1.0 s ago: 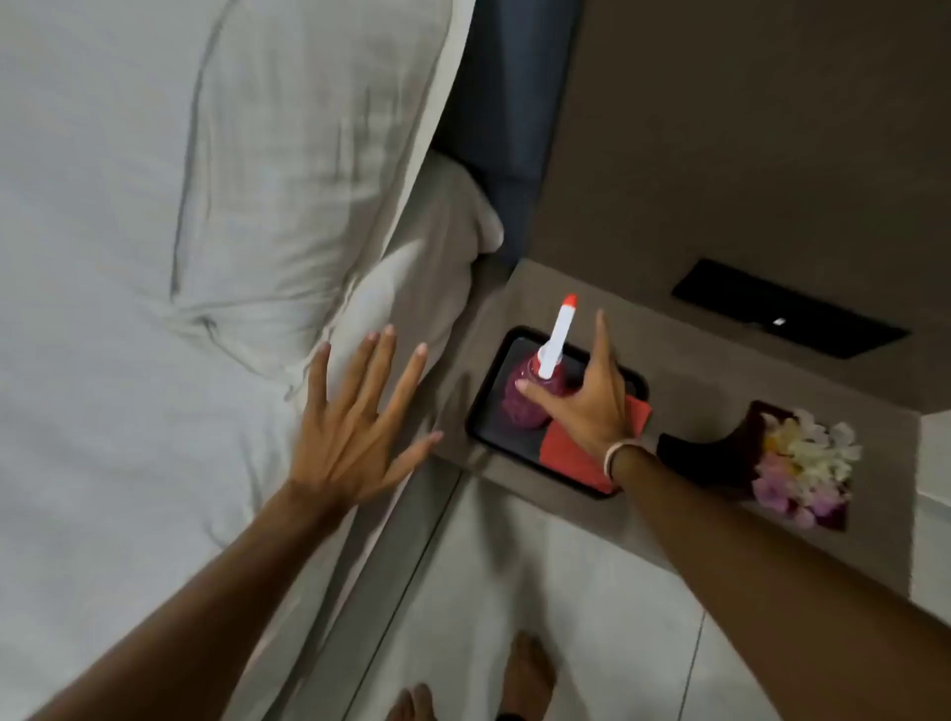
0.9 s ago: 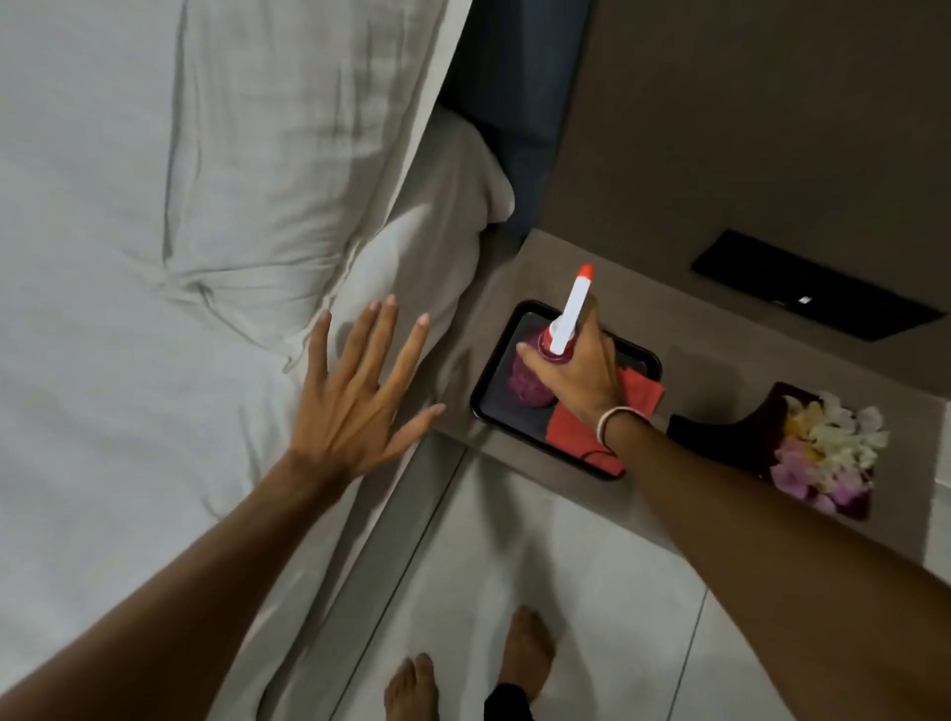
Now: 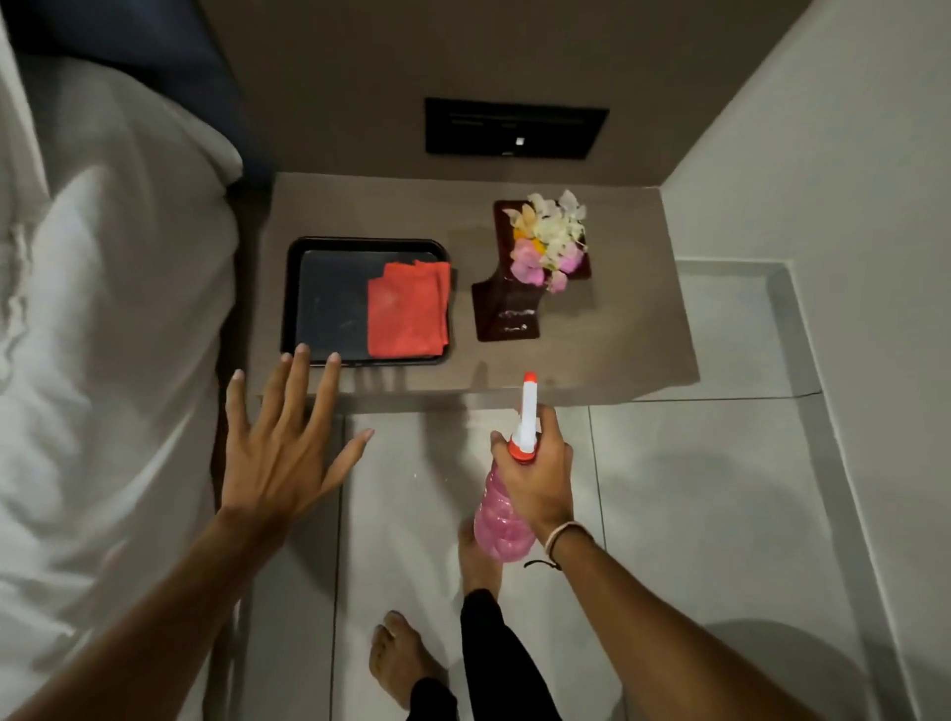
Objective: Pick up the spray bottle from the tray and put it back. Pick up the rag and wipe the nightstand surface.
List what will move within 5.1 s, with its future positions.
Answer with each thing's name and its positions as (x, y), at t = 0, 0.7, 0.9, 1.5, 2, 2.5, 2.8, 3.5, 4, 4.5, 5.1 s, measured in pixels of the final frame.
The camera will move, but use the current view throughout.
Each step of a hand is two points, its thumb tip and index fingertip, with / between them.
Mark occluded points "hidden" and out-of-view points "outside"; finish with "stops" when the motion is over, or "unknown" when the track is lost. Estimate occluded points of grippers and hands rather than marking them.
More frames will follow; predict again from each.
pink spray bottle: (511, 483) (498, 504) (453, 462) (282, 271) (294, 251) stops
red folded rag: (409, 311) (409, 311) (409, 311) (409, 311) (409, 311) (411, 304) (408, 313) (500, 450) (524, 445) (582, 327) (513, 301)
left hand: (363, 433)/(325, 360) (361, 435)/(322, 363) (325, 426)/(279, 361) (258, 415)/(203, 363) (355, 385)/(338, 361) (399, 324)/(370, 319) (413, 321)/(394, 314) (485, 404)/(472, 365) (574, 297)/(586, 228) (558, 202)/(575, 168) (561, 215)/(577, 182)
right hand: (489, 434)/(513, 421) (470, 462)/(501, 420) (426, 421)/(449, 382) (242, 242)/(285, 204) (386, 348)/(418, 300) (493, 420)/(512, 398) (504, 428)/(513, 421) (510, 448)/(505, 434) (516, 446)/(534, 426) (557, 340)/(570, 318) (490, 322)/(511, 281)

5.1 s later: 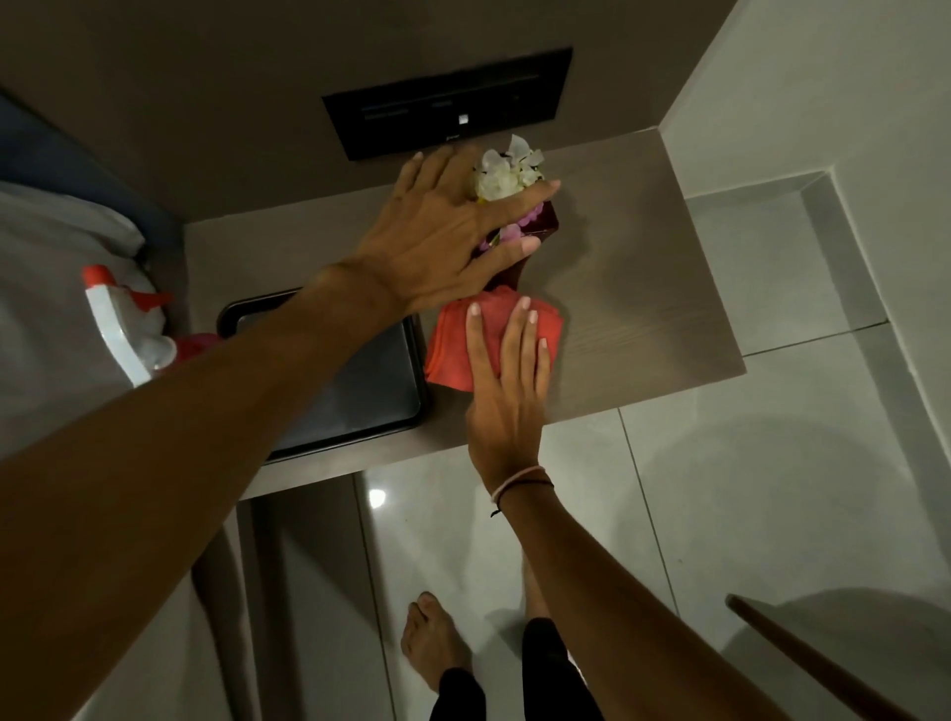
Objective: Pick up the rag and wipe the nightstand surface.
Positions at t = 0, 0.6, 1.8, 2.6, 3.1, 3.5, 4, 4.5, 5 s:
red folded rag: (492, 342) (513, 396) (495, 386) (531, 377) (554, 376) (531, 378) (495, 388) (494, 430) (495, 482)
left hand: (526, 242)/(543, 179) (525, 241)/(541, 180) (520, 222)/(535, 163) (523, 225)/(535, 165) (523, 220)/(534, 162) (524, 224)/(535, 164) (526, 228)/(539, 166) (537, 269)/(543, 205) (455, 326)/(410, 271)
right hand: (469, 372)/(485, 315) (497, 425)/(493, 375) (462, 415)/(468, 360) (503, 400)/(521, 355) (531, 392)/(547, 347) (503, 380)/(523, 341) (462, 397)/(475, 354) (500, 462)/(501, 412) (516, 464)/(503, 425)

